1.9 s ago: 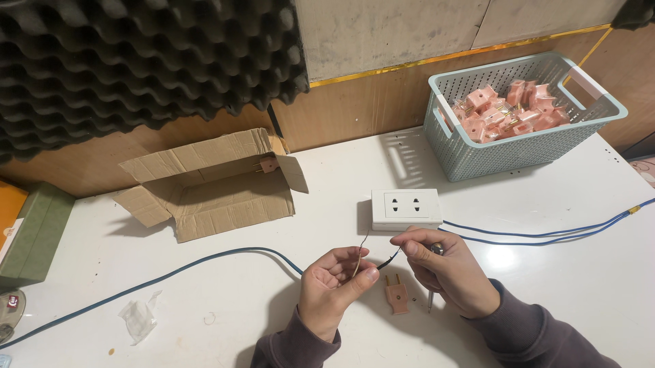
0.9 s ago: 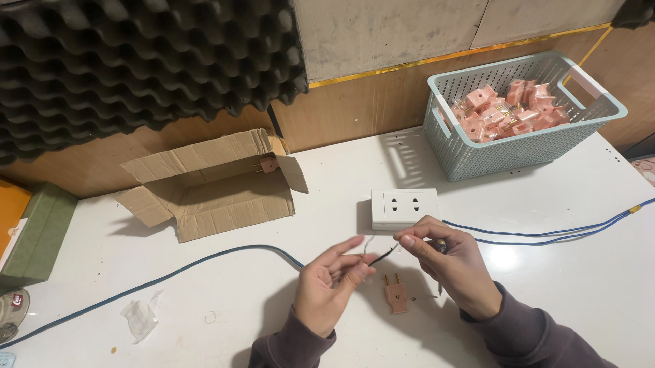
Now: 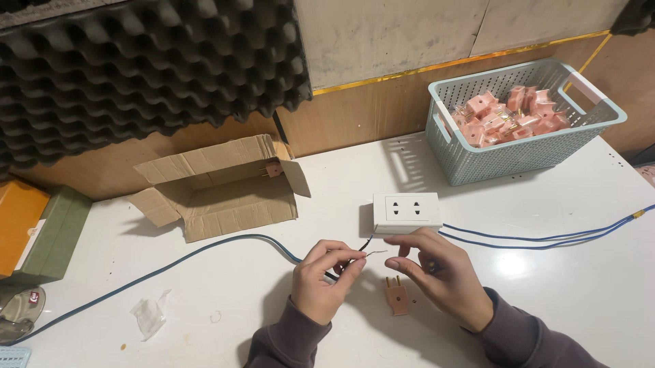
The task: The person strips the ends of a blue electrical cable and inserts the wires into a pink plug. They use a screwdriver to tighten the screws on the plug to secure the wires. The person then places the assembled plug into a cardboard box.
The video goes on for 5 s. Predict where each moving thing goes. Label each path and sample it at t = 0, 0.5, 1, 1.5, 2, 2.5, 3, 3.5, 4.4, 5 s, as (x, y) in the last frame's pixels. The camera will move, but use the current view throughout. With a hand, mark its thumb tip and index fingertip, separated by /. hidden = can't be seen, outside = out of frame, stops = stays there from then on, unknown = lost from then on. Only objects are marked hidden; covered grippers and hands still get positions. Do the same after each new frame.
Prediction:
clear-handled screwdriver: (431, 267) hidden hidden hidden hidden hidden (430, 284) hidden hidden hidden
left hand: (361, 262)/(363, 257) (361, 263)/(365, 258) (372, 269)/(376, 266) (375, 273)/(374, 265) (366, 266)/(367, 261) (372, 268)/(372, 266) (368, 271)/(369, 271) (375, 270)/(371, 267) (375, 272)/(370, 267) (371, 272)/(379, 277)
right hand: (389, 264)/(387, 242) (388, 261)/(385, 254) (390, 265)/(396, 267) (397, 263)/(415, 273) (391, 265)/(390, 255) (394, 269)/(390, 268) (390, 278)/(388, 261) (395, 270)/(394, 267) (399, 270)/(395, 269) (410, 267)/(404, 260)

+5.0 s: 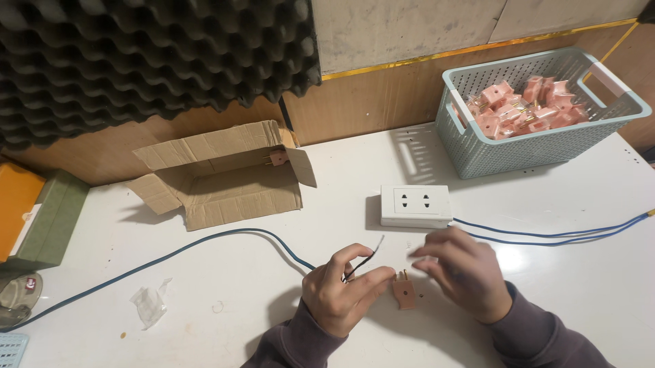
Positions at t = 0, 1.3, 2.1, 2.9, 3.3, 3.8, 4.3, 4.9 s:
blue cable with stripped wire ends: (248, 230) (252, 245) (246, 227) stops
pink two-pin plug body: (403, 292) (403, 292) (403, 290) (370, 232) (373, 237) (350, 232) (320, 219) (339, 221)
clear-handled screwdriver: hidden (452, 269) (429, 282) (418, 256) (424, 254) (447, 217) (419, 214) (409, 231)
left hand: (381, 267)/(389, 273) (393, 277)/(393, 277) (381, 283)/(359, 219) (363, 248)/(375, 213) (377, 254)/(371, 223) (340, 247)/(353, 213) (335, 215)/(333, 199) (337, 237)/(352, 209)
right hand: (419, 262)/(413, 256) (410, 264)/(401, 254) (403, 317)/(403, 275) (373, 267)/(374, 207) (381, 253)/(374, 217) (469, 202)/(444, 181) (449, 215)/(442, 198) (434, 248)/(436, 232)

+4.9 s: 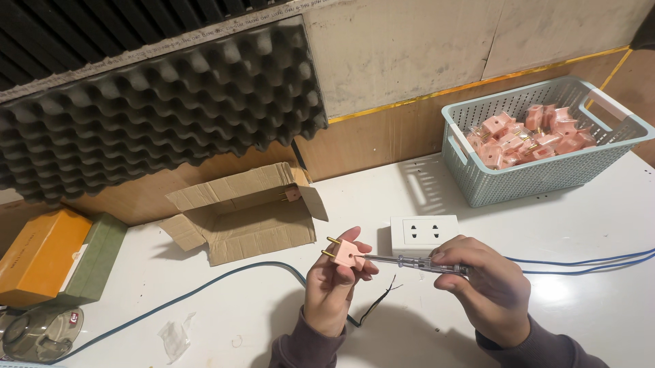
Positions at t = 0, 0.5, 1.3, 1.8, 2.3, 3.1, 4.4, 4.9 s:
pink two-pin plug body: (348, 255) (350, 255) (341, 245) (343, 247) (340, 247) (347, 249) (368, 261) (371, 263)
clear-handled screwdriver: (414, 263) (411, 268) (391, 256) (389, 266) (385, 268) (400, 255) (420, 254) (425, 251)
left hand: (345, 270)/(361, 242) (350, 270)/(363, 241) (340, 252)/(357, 259) (336, 252)/(353, 247) (334, 251)/(349, 248) (340, 245)/(351, 272) (355, 257)/(380, 256) (359, 257)/(384, 257)
right hand: (440, 280)/(441, 263) (430, 287)/(435, 272) (406, 272)/(400, 249) (403, 280)/(398, 263) (399, 283)/(396, 267) (416, 267)/(415, 245) (448, 271)/(450, 239) (458, 256)/(460, 227)

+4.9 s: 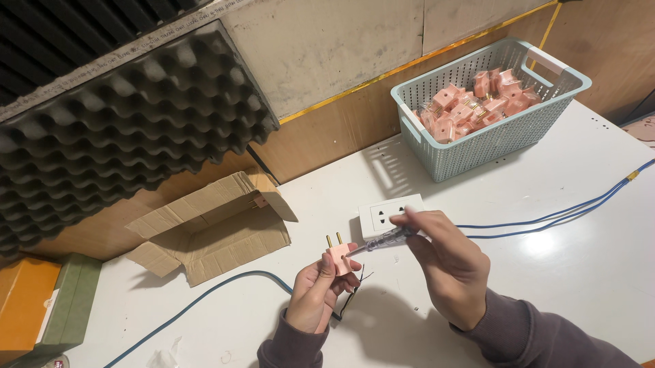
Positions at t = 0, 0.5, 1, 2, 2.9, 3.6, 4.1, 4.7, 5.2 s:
pink two-pin plug body: (340, 259) (341, 259) (341, 258) (341, 258) (343, 257) (363, 261) (369, 260) (372, 263) (381, 268)
clear-handled screwdriver: (381, 240) (382, 245) (384, 233) (383, 235) (382, 235) (397, 252) (393, 254) (397, 254) (415, 249)
left hand: (327, 254)/(355, 249) (328, 254)/(354, 249) (327, 255)/(355, 250) (330, 255)/(355, 248) (332, 254)/(355, 247) (361, 262)/(374, 256) (368, 269)/(370, 252) (369, 282)/(366, 259) (359, 278)/(371, 260)
right hand: (414, 239)/(409, 211) (404, 245)/(404, 216) (417, 230)/(416, 196) (405, 241)/(406, 204) (406, 237)/(397, 208) (368, 269)/(366, 244) (367, 266)/(367, 262) (374, 266)/(366, 252) (390, 267)/(385, 257)

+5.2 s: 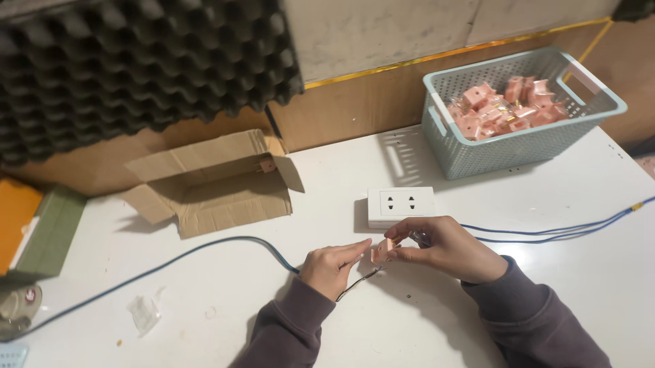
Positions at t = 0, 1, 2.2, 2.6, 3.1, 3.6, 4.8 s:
pink two-pin plug body: (382, 251) (367, 237) (356, 233) (351, 231) (360, 237) (382, 253) (399, 278)
pink plug cover: hidden (361, 238) (383, 232) (436, 281) stops
clear-handled screwdriver: (420, 239) (406, 246) (427, 257) (423, 232) hidden hidden (409, 250)
left hand: (354, 258)/(370, 242) (368, 252)/(364, 230) (349, 237)/(370, 227) (342, 233)/(359, 231) (351, 238)/(356, 221) (363, 247)/(373, 232) (275, 198)/(287, 212)
right hand: (391, 252)/(387, 242) (376, 251)/(370, 223) (393, 228)/(378, 217) (407, 238)/(397, 236) (407, 248)/(402, 229) (392, 263)/(387, 242) (391, 258)/(393, 254)

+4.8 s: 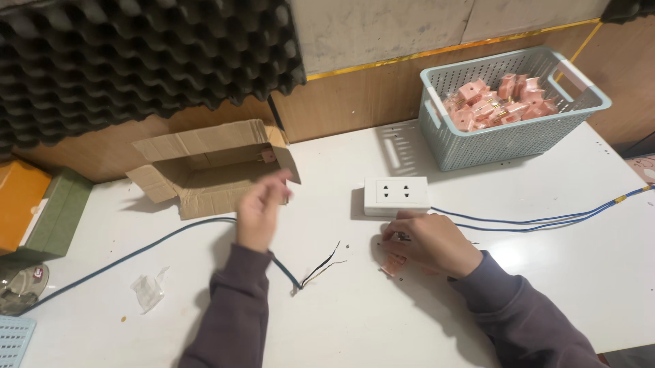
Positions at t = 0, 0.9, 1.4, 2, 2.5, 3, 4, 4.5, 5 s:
pink two-pin plug body: (393, 264) (394, 267) (394, 267) (378, 248) (361, 228) (365, 242) (367, 256) stops
clear-handled screwdriver: (403, 237) (410, 228) (407, 232) (404, 236) (401, 227) (403, 237) (414, 221) (408, 233) (401, 239)
left hand: (278, 183)/(288, 196) (323, 250)/(328, 243) outside (331, 217)/(327, 190) (363, 254)/(348, 216) (366, 256)/(355, 225) (372, 268)/(374, 261) (375, 272)/(370, 262) (382, 268)/(371, 259)
right hand: (386, 245)/(388, 242) (396, 250)/(388, 242) (424, 75)/(423, 81) (388, 253)/(386, 244) (370, 247)/(367, 215) (380, 252)/(376, 239) (432, 207)/(420, 201) (424, 227)/(418, 221) (411, 236)/(408, 231)

